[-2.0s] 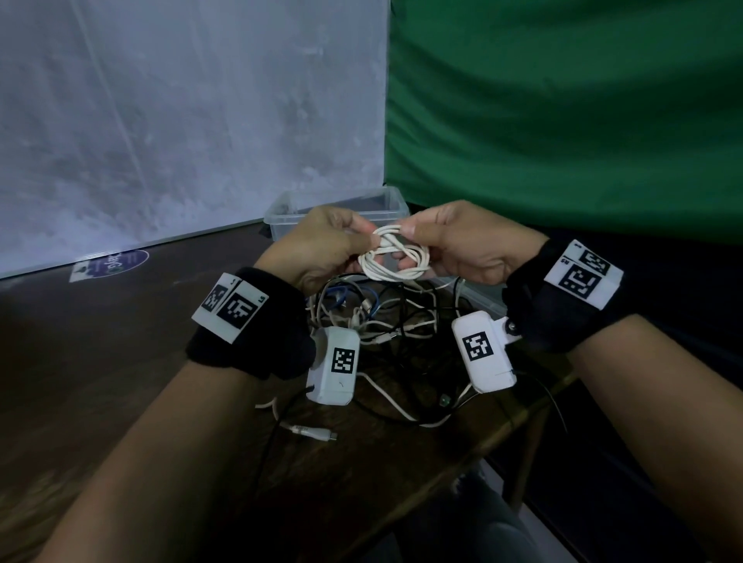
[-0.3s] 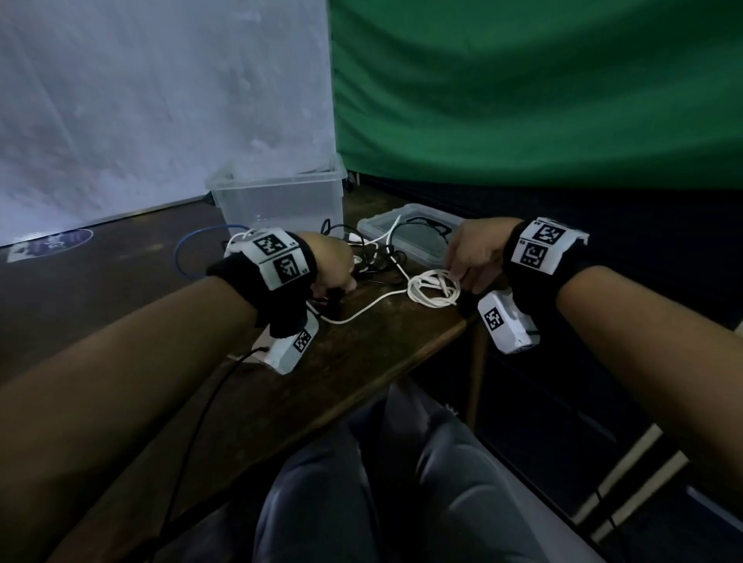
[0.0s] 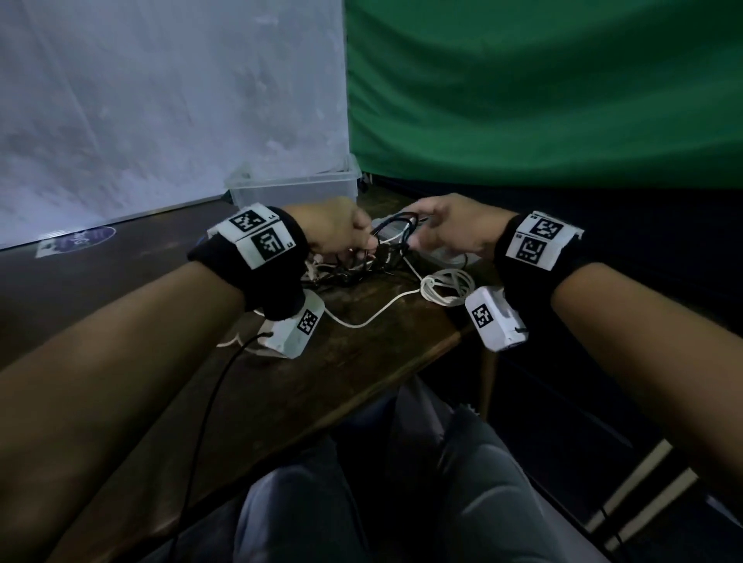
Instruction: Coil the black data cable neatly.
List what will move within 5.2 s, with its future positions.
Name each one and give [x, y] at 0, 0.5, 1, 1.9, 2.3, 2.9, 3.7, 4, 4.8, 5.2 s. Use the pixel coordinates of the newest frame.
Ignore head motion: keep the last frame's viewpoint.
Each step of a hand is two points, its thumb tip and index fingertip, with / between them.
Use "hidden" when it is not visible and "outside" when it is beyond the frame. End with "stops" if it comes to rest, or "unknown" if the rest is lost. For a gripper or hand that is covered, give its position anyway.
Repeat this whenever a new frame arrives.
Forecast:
black data cable: [389, 238] [368, 175] [361, 144] [350, 134] [340, 128] [353, 137] [342, 141] [350, 128] [354, 119] [336, 159]
left hand: [378, 240]/[363, 249] [325, 129]/[334, 138] [304, 127]/[311, 139] [316, 197]/[314, 192] [315, 185]/[320, 166] [343, 157]/[340, 156] [295, 128]/[304, 144] [337, 163]/[337, 169] [343, 163]/[334, 176] [317, 138]/[315, 148]
right hand: [409, 243]/[397, 227] [389, 222]/[405, 225] [396, 162]/[406, 165] [401, 94]/[403, 98] [389, 83]/[392, 86] [382, 98]/[382, 107] [387, 159]/[394, 168] [388, 101]/[384, 106] [395, 101]/[385, 105] [353, 207]/[345, 196]

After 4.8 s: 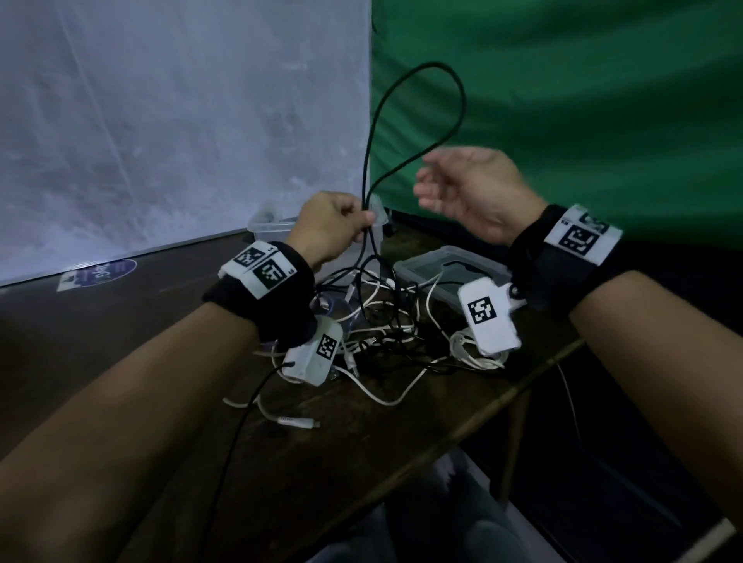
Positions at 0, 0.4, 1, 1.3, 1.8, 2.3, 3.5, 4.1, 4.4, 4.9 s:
black data cable: [389, 174] [368, 213] [338, 189] [335, 187] [364, 211] [375, 224] [357, 215] [341, 213] [369, 244] [388, 224]
left hand: [373, 215]/[365, 228] [348, 190]/[347, 201] [295, 144]/[297, 144] [285, 138]/[301, 143] [314, 192]/[309, 194] [332, 224]/[366, 209] [331, 197]/[335, 203] [308, 202]/[314, 210] [360, 210]/[363, 217] [362, 249]/[354, 259]
right hand: [432, 157]/[421, 161] [382, 258]/[374, 248] [400, 252]/[399, 261] [372, 243]/[367, 242] [402, 205]/[397, 220] [391, 220]/[388, 227] [403, 203]/[391, 219] [424, 197]/[428, 222] [396, 221]/[384, 223] [442, 191]/[434, 199]

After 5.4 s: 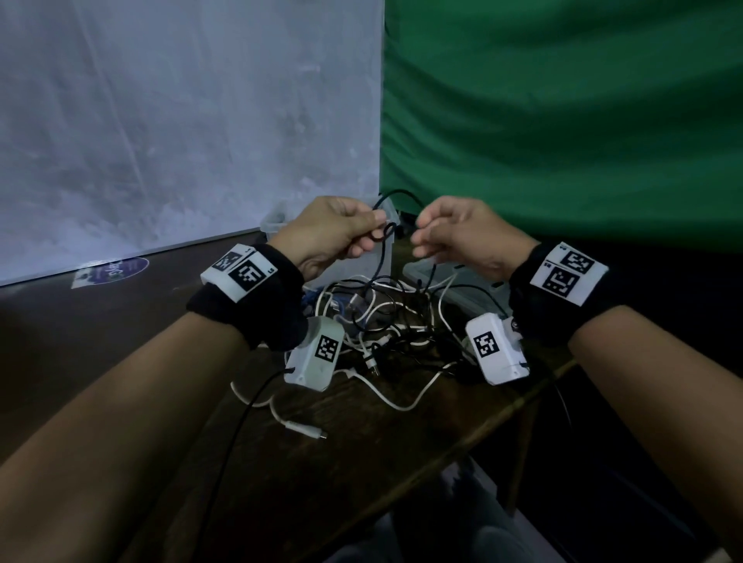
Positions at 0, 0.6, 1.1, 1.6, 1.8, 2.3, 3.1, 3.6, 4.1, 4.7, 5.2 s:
black data cable: [392, 226] [378, 227] [392, 219] [426, 217] [405, 210] [398, 216] [417, 240] [406, 230] [433, 205] [406, 218] [437, 217]
left hand: [383, 215]/[383, 227] [331, 201]/[328, 193] [372, 194]/[376, 199] [395, 268]/[390, 274] [386, 241]/[384, 248] [372, 209]/[359, 179] [406, 276]/[402, 282] [382, 215]/[383, 219] [404, 282]/[406, 289] [391, 204]/[392, 216] [412, 258]/[416, 268]
right hand: [420, 236]/[420, 223] [417, 231]/[421, 244] [419, 232]/[417, 211] [467, 164]/[456, 171] [455, 184]/[443, 190] [425, 210]/[428, 196] [440, 172]/[432, 182] [418, 224]/[417, 248] [472, 131]/[458, 150] [432, 199]/[429, 228] [464, 163]/[477, 189]

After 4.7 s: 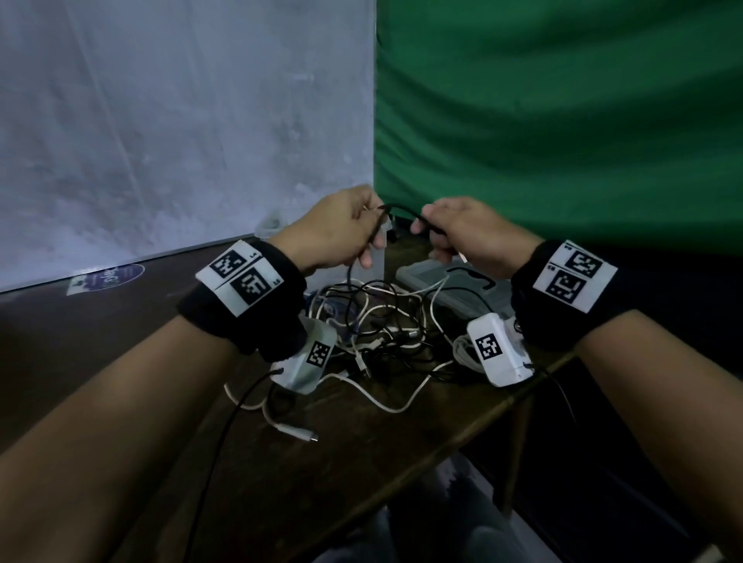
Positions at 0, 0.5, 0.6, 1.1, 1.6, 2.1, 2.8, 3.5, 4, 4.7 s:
black data cable: [395, 223] [425, 222] [427, 222] [398, 275] [390, 255] [453, 224] [387, 226] [382, 203] [392, 229] [442, 206]
left hand: [380, 209]/[381, 221] [402, 261]/[406, 271] [407, 279]/[407, 282] [389, 299]/[386, 298] [377, 270]/[372, 274] [381, 307]/[386, 315] [388, 220]/[393, 235] [373, 207]/[375, 217] [350, 199]/[352, 209] [386, 260]/[385, 263]
right hand: [420, 204]/[418, 232] [450, 169]/[463, 194] [467, 163]/[469, 183] [427, 225]/[425, 246] [413, 219]/[437, 240] [489, 164]/[482, 176] [424, 213]/[446, 235] [438, 205]/[449, 231] [425, 206]/[440, 237] [490, 159]/[478, 186]

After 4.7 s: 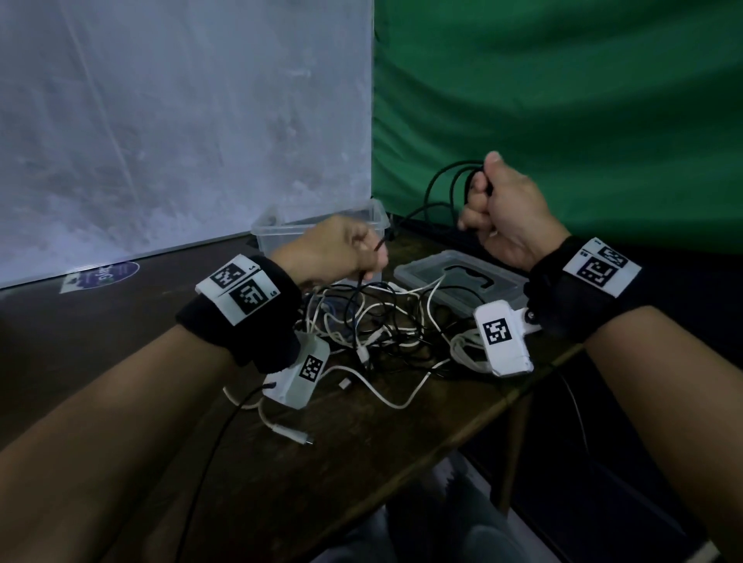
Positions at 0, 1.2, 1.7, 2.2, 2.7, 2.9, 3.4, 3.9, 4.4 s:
black data cable: [441, 203] [386, 212] [377, 199] [454, 203] [440, 218] [430, 211] [452, 209] [410, 239] [434, 204]
left hand: [384, 258]/[383, 261] [387, 238]/[391, 251] [307, 159]/[328, 167] [353, 280]/[356, 284] [388, 258]/[386, 229] [398, 233]/[397, 202] [422, 293]/[435, 302] [380, 209]/[382, 227] [393, 281]/[394, 289]
right hand: [490, 155]/[477, 183] [432, 202]/[436, 234] [421, 225]/[436, 254] [484, 154]/[469, 181] [440, 177]/[434, 197] [439, 169]/[437, 196] [455, 163]/[444, 175] [399, 216]/[411, 255] [447, 156]/[436, 180]

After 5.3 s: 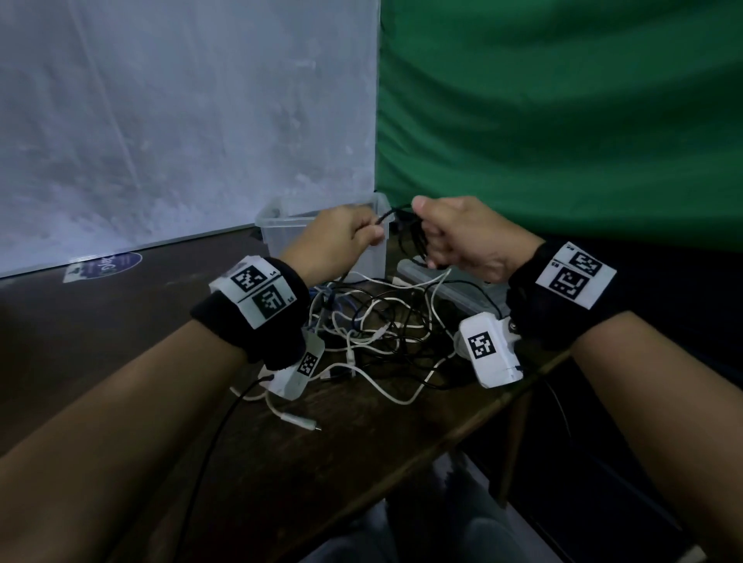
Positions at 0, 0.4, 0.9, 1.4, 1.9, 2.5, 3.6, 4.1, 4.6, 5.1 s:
black data cable: [409, 230] [437, 200] [428, 204] [390, 233] [381, 234] [393, 230] [402, 217] [407, 219] [397, 222] [401, 215]
left hand: [380, 228]/[373, 243] [400, 269]/[401, 276] [368, 231]/[373, 246] [340, 196]/[354, 203] [379, 235]/[376, 224] [382, 233]/[373, 237] [374, 264]/[366, 260] [354, 255]/[345, 263] [323, 211]/[318, 220] [324, 219]/[330, 238]
right hand: [410, 199]/[434, 224] [457, 152]/[458, 187] [450, 157]/[448, 183] [398, 197]/[396, 218] [380, 198]/[382, 220] [396, 198]/[396, 216] [409, 184]/[412, 199] [413, 175]/[423, 191] [391, 193]/[400, 198] [404, 175]/[406, 186]

